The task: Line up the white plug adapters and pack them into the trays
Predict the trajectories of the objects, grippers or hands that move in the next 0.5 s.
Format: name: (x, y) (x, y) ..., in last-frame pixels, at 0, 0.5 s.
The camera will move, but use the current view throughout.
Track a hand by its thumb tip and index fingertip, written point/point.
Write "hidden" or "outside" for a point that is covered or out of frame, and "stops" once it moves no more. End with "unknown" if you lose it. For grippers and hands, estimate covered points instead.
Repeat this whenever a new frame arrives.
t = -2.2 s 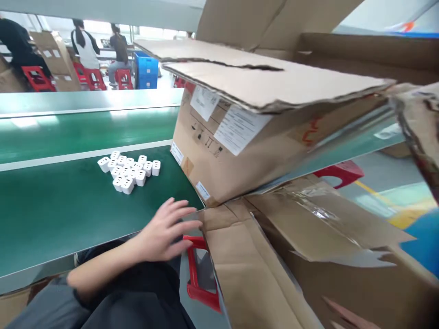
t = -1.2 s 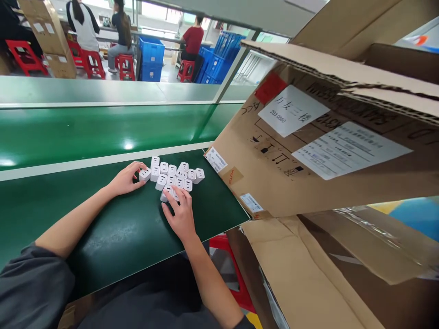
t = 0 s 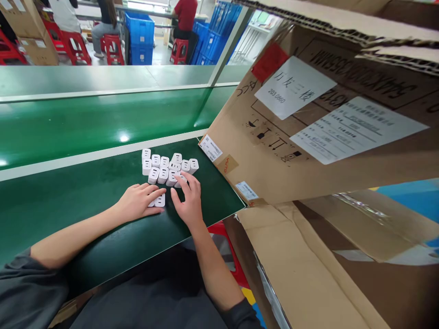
right hand: (173, 189)/(172, 176) (173, 206)/(169, 189)

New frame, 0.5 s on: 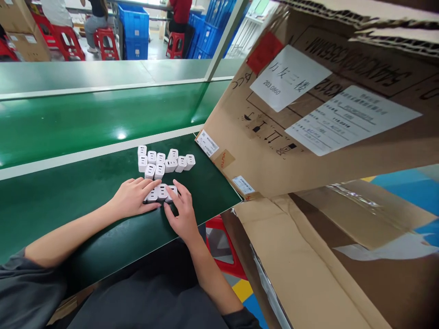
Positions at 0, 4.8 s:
first bunch of white plug adapters: (160, 193) (249, 216)
right hand: (170, 202)/(166, 186) (249, 224)/(246, 217)

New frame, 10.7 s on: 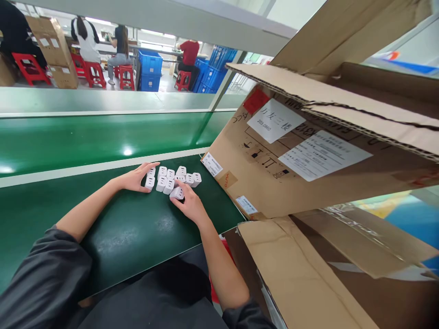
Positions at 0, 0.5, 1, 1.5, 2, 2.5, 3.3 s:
second bunch of white plug adapters: (158, 183) (159, 186) (158, 186) (161, 186) (164, 190) (166, 193) (171, 207)
left hand: (149, 191)/(158, 163) (144, 195)/(159, 168) (136, 180)/(144, 180) (155, 192)/(158, 177) (164, 195)/(161, 181) (168, 197)/(167, 183) (166, 185)/(180, 193)
right hand: (173, 198)/(174, 181) (170, 198)/(171, 181) (171, 197)/(171, 181) (171, 198)/(171, 180) (170, 199)/(168, 184) (171, 200)/(169, 185) (170, 221)/(178, 192)

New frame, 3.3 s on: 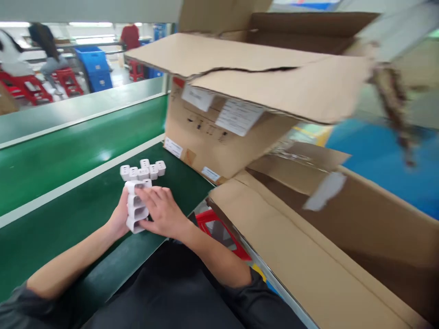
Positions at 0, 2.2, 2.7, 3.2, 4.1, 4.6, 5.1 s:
third bunch of white plug adapters: (134, 173) (134, 173) (134, 173) (137, 178) (126, 193) (129, 194) (132, 194)

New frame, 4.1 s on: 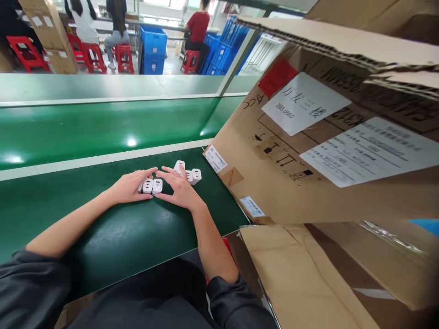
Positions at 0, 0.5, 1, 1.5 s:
left hand: (153, 196)/(156, 169) (157, 194)/(156, 181) (159, 197)/(157, 181) (161, 198)/(160, 181)
right hand: (160, 191)/(157, 172) (167, 183)/(172, 177) (168, 188)/(160, 180) (166, 185)/(162, 186)

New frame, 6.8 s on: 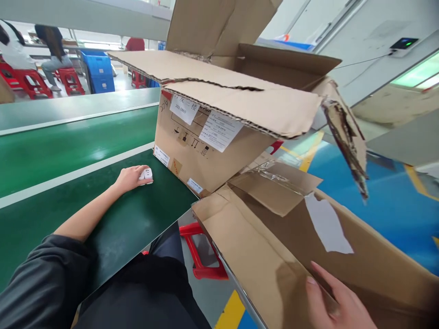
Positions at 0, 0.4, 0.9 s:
bunch of three white plug adapters: (146, 175) (164, 202) (276, 263)
left hand: (155, 180)/(150, 169) (159, 178)/(173, 191) (220, 215)/(222, 219)
right hand: (307, 279)/(315, 254) (192, 232)/(196, 209) (283, 273)/(288, 256)

